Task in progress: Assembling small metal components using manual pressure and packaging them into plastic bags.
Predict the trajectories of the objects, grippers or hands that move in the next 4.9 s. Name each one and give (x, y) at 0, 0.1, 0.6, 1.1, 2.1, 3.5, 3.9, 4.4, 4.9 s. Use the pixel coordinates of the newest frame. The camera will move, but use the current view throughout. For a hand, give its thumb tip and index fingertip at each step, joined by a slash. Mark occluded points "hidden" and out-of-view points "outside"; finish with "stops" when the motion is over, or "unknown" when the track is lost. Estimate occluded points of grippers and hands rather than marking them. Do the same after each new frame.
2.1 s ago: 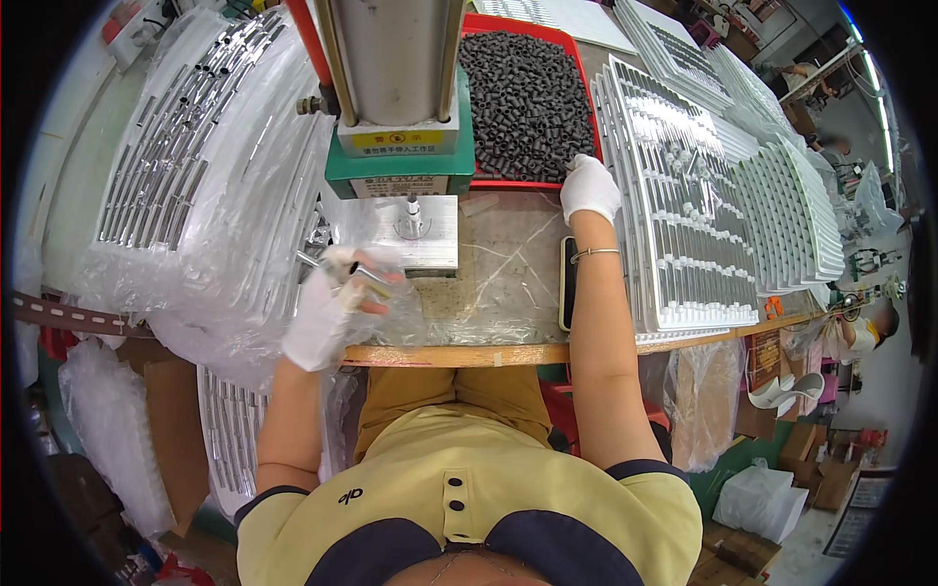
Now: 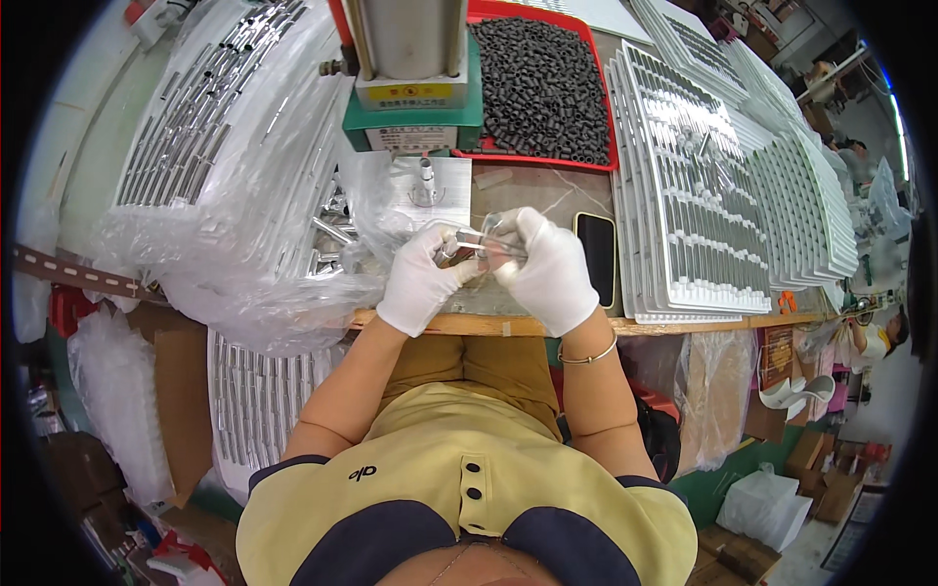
bunch of shiny metal tubes: (457, 245) (452, 250) (443, 241) (367, 182) (447, 277) (428, 357) (412, 324) (325, 221) (386, 259)
curved metal tweezers: (498, 245) (492, 246) (494, 241) (439, 176) (482, 260) (476, 364) hidden hidden hidden
left hand: (486, 267)/(478, 247) (482, 264)/(472, 246) (474, 253)/(450, 219) (380, 183)/(381, 180) (452, 293)/(447, 274) (452, 367)/(457, 331) (430, 331)/(431, 311) (342, 242)/(336, 230) (403, 259)/(382, 256)
right hand: (489, 251)/(498, 231) (484, 255)/(490, 233) (475, 245)/(481, 227) (432, 189)/(441, 171) (461, 272)/(464, 259) (470, 373)/(483, 362) (465, 306)/(483, 283) (548, 144)/(557, 146) (551, 155)/(550, 152)

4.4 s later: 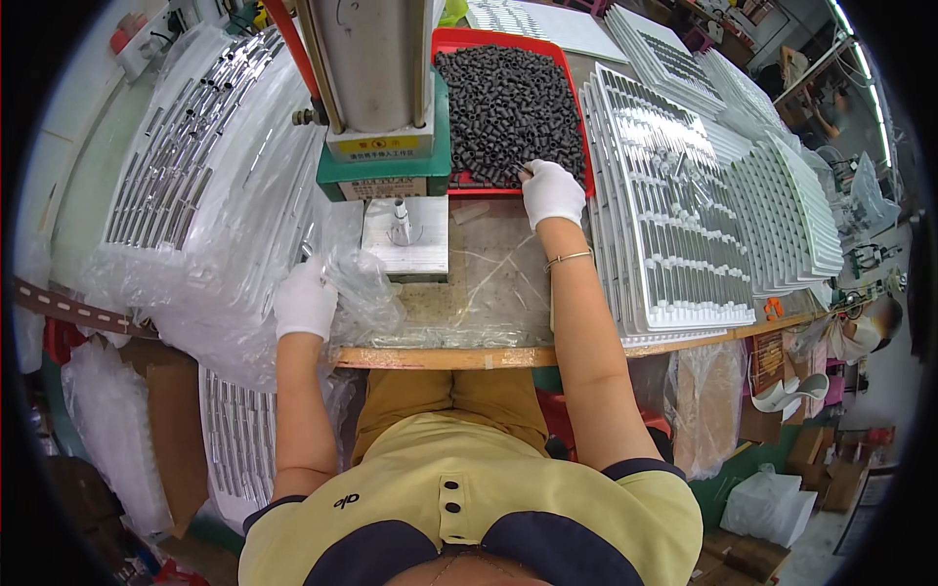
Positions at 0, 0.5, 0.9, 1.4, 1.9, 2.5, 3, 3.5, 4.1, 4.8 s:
bunch of shiny metal tubes: (309, 259) (368, 300) (458, 317) (472, 317) (449, 314) (404, 317) (422, 326) stops
curved metal tweezers: hidden hidden (514, 309) (532, 312) (541, 302) (501, 282) (455, 294) (454, 306) (450, 312) (522, 294)
small black plastic insert: hidden hidden (480, 312) (507, 314) (512, 301) (482, 283) (422, 283) hidden hidden (466, 286)
left hand: (326, 280)/(320, 268) (385, 299)/(365, 297) (464, 325)/(455, 311) (480, 327)/(475, 316) (452, 325)/(441, 301) (409, 325)/(425, 303) (442, 341)/(413, 274) (448, 349)/(420, 265) (446, 355)/(424, 277) (435, 333)/(449, 316)
right hand: (524, 175)/(533, 176) (526, 187)/(526, 184) (524, 316)/(524, 305) (550, 319)/(559, 321) (548, 306)/(553, 305) (488, 303)/(507, 282) (441, 319)/(446, 308) (437, 337)/(440, 311) (435, 341)/(433, 303) (491, 313)/(504, 307)

